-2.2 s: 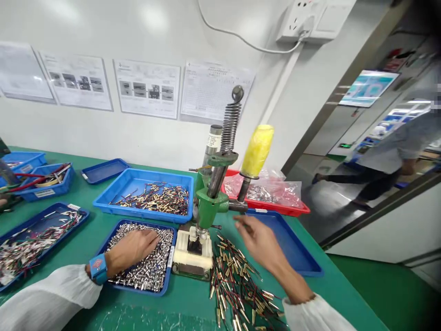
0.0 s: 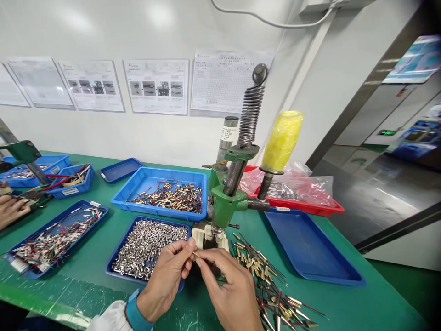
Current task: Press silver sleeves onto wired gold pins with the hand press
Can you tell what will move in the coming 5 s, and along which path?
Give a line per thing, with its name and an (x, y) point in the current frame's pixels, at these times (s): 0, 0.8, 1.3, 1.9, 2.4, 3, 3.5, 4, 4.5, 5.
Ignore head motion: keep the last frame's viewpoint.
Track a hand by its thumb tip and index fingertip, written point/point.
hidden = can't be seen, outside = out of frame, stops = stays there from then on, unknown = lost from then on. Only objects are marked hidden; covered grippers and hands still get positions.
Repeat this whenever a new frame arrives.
press lever with yellow handle: (282, 142) (282, 142) (282, 142) (282, 142) (329, 159) (280, 141) stops
wired gold pin: (198, 256) (208, 257) (213, 245) (213, 232) (217, 235) (173, 205) hidden hidden hidden hidden
wired gold pin: hidden hidden hidden hidden hidden hidden (240, 234) (214, 255) (207, 256) (210, 255)
small silver sleeve: (192, 251) (206, 252) (212, 235) hidden hidden hidden hidden hidden hidden hidden
small silver sleeve: hidden hidden hidden hidden hidden hidden (185, 229) (199, 246) (202, 249) (206, 250)
left hand: (196, 240)/(193, 256) (204, 252)/(207, 248) (216, 235)/(216, 236) (220, 227)/(219, 236) (216, 231)/(221, 230) (172, 199)/(174, 199) (183, 232)/(187, 228) (200, 242)/(202, 252) (205, 245)/(206, 249) (207, 247)/(212, 250)
right hand: (201, 259)/(192, 257) (210, 265)/(206, 264) (227, 255)/(223, 249) (284, 214)/(282, 207) (300, 134)/(309, 110) (240, 237)/(235, 236) (243, 233)/(239, 235) (218, 259)/(215, 254) (209, 265)/(207, 267) (211, 262)/(210, 262)

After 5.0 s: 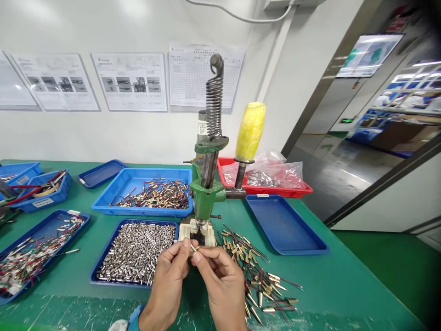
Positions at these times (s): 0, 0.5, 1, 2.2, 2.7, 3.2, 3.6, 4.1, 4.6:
press lever with yellow handle: (250, 131) (250, 131) (250, 131) (250, 131) (250, 131) (250, 131) (273, 142) (250, 133) (250, 133)
pile of wired gold pins: (254, 271) (254, 271) (254, 271) (254, 271) (254, 271) (254, 271) (254, 271) (254, 271) (237, 259)
wired gold pin: (194, 248) (200, 244) (197, 224) (182, 218) (185, 225) (198, 225) (197, 226) (183, 223) (180, 236)
small silver sleeve: (190, 244) (198, 242) hidden (178, 213) (181, 220) (181, 220) (180, 219) (180, 218) (176, 230)
left hand: (191, 241)/(197, 242) (199, 243)/(201, 242) (200, 218)/(204, 222) (178, 215)/(184, 212) (181, 221)/(187, 219) (200, 219)/(202, 223) (198, 225)/(203, 223) (178, 221)/(184, 216) (175, 236)/(182, 230)
right hand: (195, 254)/(194, 254) (202, 248)/(199, 248) (234, 231)/(235, 227) (258, 206)/(264, 192) (241, 229)/(240, 220) (252, 189)/(254, 179) (244, 126)/(254, 102) (261, 252)/(262, 229) (227, 283)/(238, 250)

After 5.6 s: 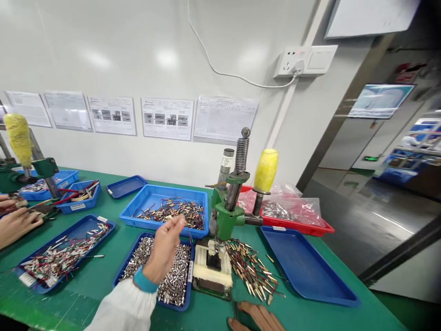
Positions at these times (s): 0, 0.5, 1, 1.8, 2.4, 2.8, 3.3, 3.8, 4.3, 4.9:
press lever with yellow handle: (266, 170) (266, 170) (266, 170) (266, 170) (266, 170) (266, 170) (266, 170) (266, 170) (266, 170) (296, 185)
wired gold pin: hidden hidden hidden (232, 314) (216, 295) (211, 293) (215, 291) (215, 259) (217, 243) (220, 247)
small silver sleeve: hidden hidden (198, 277) (195, 288) (206, 288) (206, 285) (212, 286) (216, 252) hidden hidden
left hand: (186, 220)/(184, 218) (178, 239)/(180, 245) (200, 276)/(199, 284) (194, 282)/(201, 296) (201, 283)/(205, 288) (206, 285)/(205, 281) (211, 288)/(212, 283) (219, 252)/(220, 252) (224, 237)/(226, 243) (220, 246)/(224, 244)

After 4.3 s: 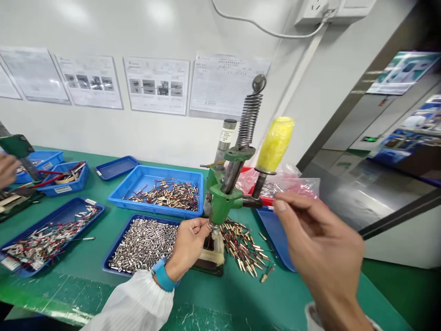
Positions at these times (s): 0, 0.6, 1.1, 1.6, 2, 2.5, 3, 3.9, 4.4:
press lever with yellow handle: (274, 144) (316, 163) (277, 145) (277, 145) (277, 145) (277, 145) (277, 145) (277, 145) (310, 158)
wired gold pin: hidden hidden hidden hidden (225, 236) (211, 252) (212, 252) (212, 229) (213, 230)
small silver sleeve: hidden hidden hidden hidden (195, 237) (204, 245) (210, 249) hidden hidden
left hand: (218, 222)/(220, 226) (214, 229)/(218, 227) (190, 197)/(187, 197) (178, 218)/(173, 238) (197, 235)/(200, 241) (209, 240)/(209, 262) (212, 251)/(214, 246) (214, 228)/(217, 225) (214, 228)/(215, 228)
right hand: (278, 206)/(278, 198) (295, 147)/(296, 127) unknown

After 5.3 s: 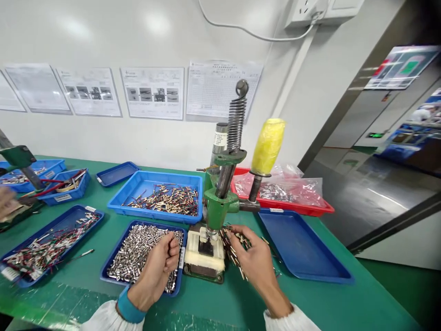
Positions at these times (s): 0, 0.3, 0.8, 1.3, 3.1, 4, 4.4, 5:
wired gold pin: (228, 231) (219, 255) (207, 261) (204, 259) (211, 235) hidden hidden hidden
wired gold pin: hidden hidden hidden hidden hidden (238, 245) (208, 258) (200, 260)
small silver sleeve: hidden (192, 247) (200, 252) (201, 253) hidden hidden hidden hidden
left hand: (178, 230)/(175, 246) (195, 247)/(197, 252) (198, 251)/(202, 253) (204, 257)/(202, 250) (213, 235)/(215, 231) (182, 231)/(187, 237) (193, 248)/(191, 250) (199, 250)/(198, 250)
right hand: (231, 233)/(227, 231) (221, 261)/(219, 255) (208, 265)/(204, 261) (205, 268)/(203, 265) unknown

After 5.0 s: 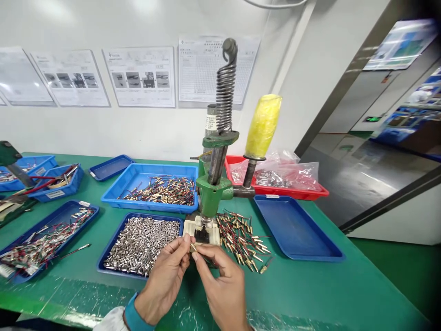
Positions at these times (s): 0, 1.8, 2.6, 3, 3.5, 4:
wired gold pin: (194, 247) (204, 221) hidden hidden hidden hidden
wired gold pin: hidden hidden (247, 263) (207, 251) (198, 250) (197, 249)
small silver sleeve: hidden hidden hidden (181, 240) (188, 243) (194, 245)
left hand: (192, 238)/(192, 238) (206, 222)/(209, 221) (174, 227)/(179, 232) (184, 235)/(186, 238) (187, 237)/(192, 255) (194, 242)/(200, 243)

